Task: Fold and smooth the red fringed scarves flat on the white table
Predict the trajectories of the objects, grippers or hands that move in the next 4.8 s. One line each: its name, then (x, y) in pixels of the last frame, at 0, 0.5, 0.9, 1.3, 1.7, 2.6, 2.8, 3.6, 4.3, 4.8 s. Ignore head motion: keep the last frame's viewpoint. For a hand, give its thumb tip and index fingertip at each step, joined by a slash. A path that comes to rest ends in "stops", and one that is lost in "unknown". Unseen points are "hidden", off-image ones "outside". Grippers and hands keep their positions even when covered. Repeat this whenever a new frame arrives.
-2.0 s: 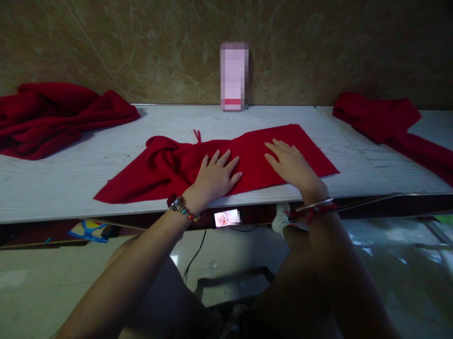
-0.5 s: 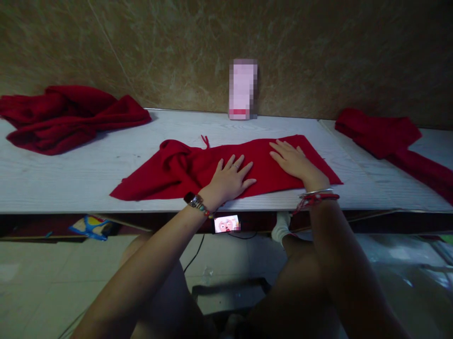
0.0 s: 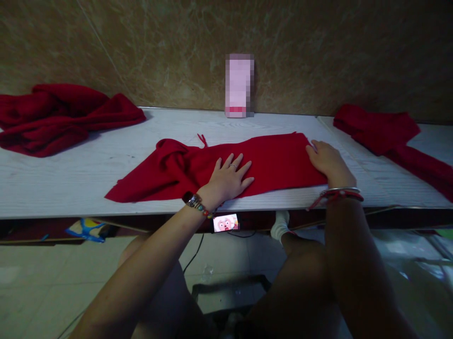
red fringed scarf: (232, 167) (232, 166) (252, 165) (274, 163) (279, 162) (281, 161) (282, 160) (281, 159) (259, 161) (271, 161)
right hand: (304, 144)/(303, 139) (267, 162)/(262, 151) (293, 162)/(287, 151) (316, 160)/(307, 153) (261, 170)/(255, 156) (270, 171)/(264, 160) (263, 169)/(257, 157) (257, 170)/(255, 150) (257, 169)/(257, 152) (256, 170)/(252, 159)

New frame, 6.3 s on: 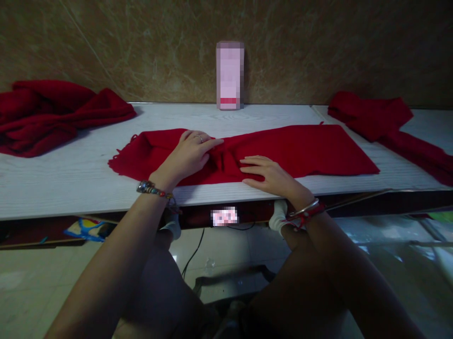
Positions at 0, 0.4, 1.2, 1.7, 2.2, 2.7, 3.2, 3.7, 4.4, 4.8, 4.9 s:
left hand: (206, 151)/(222, 143) (203, 150)/(211, 147) (194, 160)/(193, 159) (162, 137)/(162, 123) (164, 143)/(176, 128) (144, 135)/(155, 132) (122, 159)/(131, 156) (143, 167)/(149, 158) (142, 162)/(155, 166) (159, 177)/(168, 176) (168, 178)/(176, 176)
right hand: (242, 180)/(236, 172) (245, 176)/(235, 167) (246, 169)/(237, 160) (247, 169)/(238, 156) (245, 171)/(239, 157) (245, 170)/(238, 158) (245, 171)/(240, 157) (247, 172)/(235, 161) (256, 166)/(238, 162) (248, 178)/(239, 174) (243, 180)/(236, 175)

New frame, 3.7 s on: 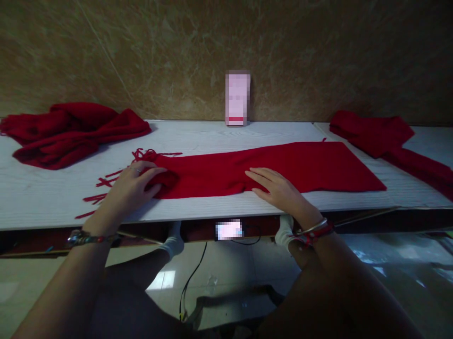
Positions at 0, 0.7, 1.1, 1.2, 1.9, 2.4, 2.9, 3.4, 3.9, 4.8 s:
left hand: (155, 179)/(160, 171) (156, 175)/(167, 178) (170, 189)/(178, 188) (178, 191)/(185, 188) (191, 180)/(206, 175) (192, 172)/(201, 171) (193, 170)/(203, 169) (209, 176)/(213, 175) (203, 176)/(210, 177) (208, 177)/(215, 177)
right hand: (253, 186)/(242, 174) (263, 180)/(245, 176) (255, 191)/(246, 187) (250, 193)/(242, 188) (239, 191)/(228, 180) (236, 188)/(230, 178) (246, 174)/(237, 175) (249, 175)/(243, 174) (263, 181)/(254, 179) (276, 182)/(264, 176)

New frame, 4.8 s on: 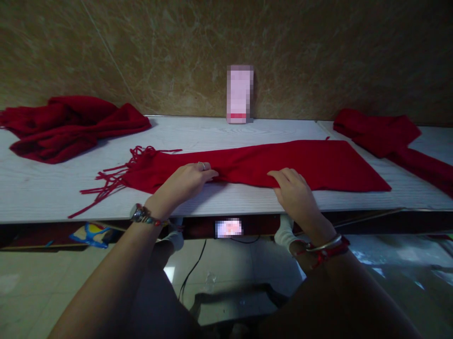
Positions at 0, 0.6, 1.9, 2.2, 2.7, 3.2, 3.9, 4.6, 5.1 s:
left hand: (209, 175)/(216, 175) (239, 183)/(251, 176) (251, 179)/(253, 181) (252, 185)/(254, 185) (247, 180)/(251, 181) (251, 184)/(250, 185) (254, 188)/(255, 188) (254, 188)/(256, 187) (249, 191)/(257, 192)
right hand: (278, 181)/(266, 175) (276, 179)/(265, 176) (288, 181)/(282, 185) (290, 184)/(280, 186) (288, 182)/(283, 187) (296, 184)/(289, 188) (286, 186)/(275, 188) (288, 185)/(280, 192) (288, 187)/(278, 196)

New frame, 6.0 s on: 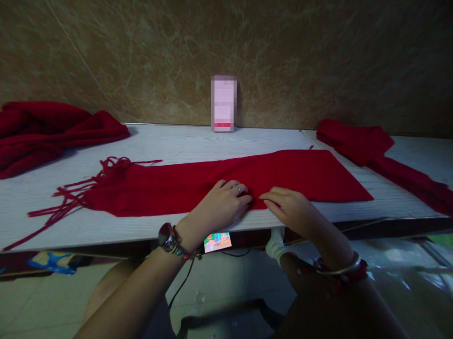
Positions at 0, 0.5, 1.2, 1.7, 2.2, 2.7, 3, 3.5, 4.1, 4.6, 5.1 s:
left hand: (249, 205)/(251, 200) (226, 188)/(225, 185) (220, 185)/(218, 184) (218, 187)/(220, 175) (201, 170)/(201, 177) (200, 177)/(200, 165) (196, 161)/(201, 157) (192, 165)/(194, 168) (201, 157)/(204, 157) (194, 164)/(191, 162) (217, 176)/(217, 166)
right hand: (266, 199)/(256, 201) (265, 197)/(255, 192) (258, 188)/(254, 179) (258, 189)/(247, 179) stops

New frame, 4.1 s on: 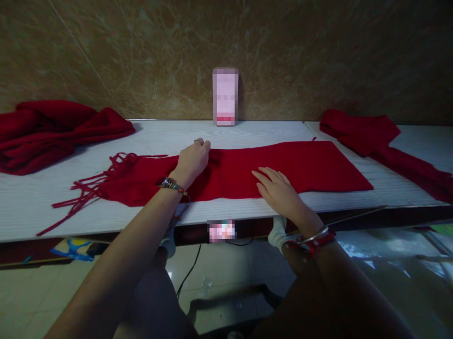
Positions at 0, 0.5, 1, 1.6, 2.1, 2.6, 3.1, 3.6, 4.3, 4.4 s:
left hand: (205, 151)/(207, 151) (198, 158)/(195, 156) (221, 169)/(220, 159) (190, 162)/(188, 151) (221, 172)/(223, 162) (189, 170)/(189, 160) (223, 176)/(222, 162) (220, 177)/(220, 165) (203, 188)/(223, 177) (208, 187)/(223, 175)
right hand: (259, 184)/(251, 173) (258, 184)/(251, 173) (258, 184)/(251, 172) (259, 183)/(251, 172) (259, 183)/(252, 172) (259, 183)/(251, 173) (258, 181)/(250, 172) (233, 183)/(230, 171) (259, 189)/(239, 182) (254, 187)/(239, 181)

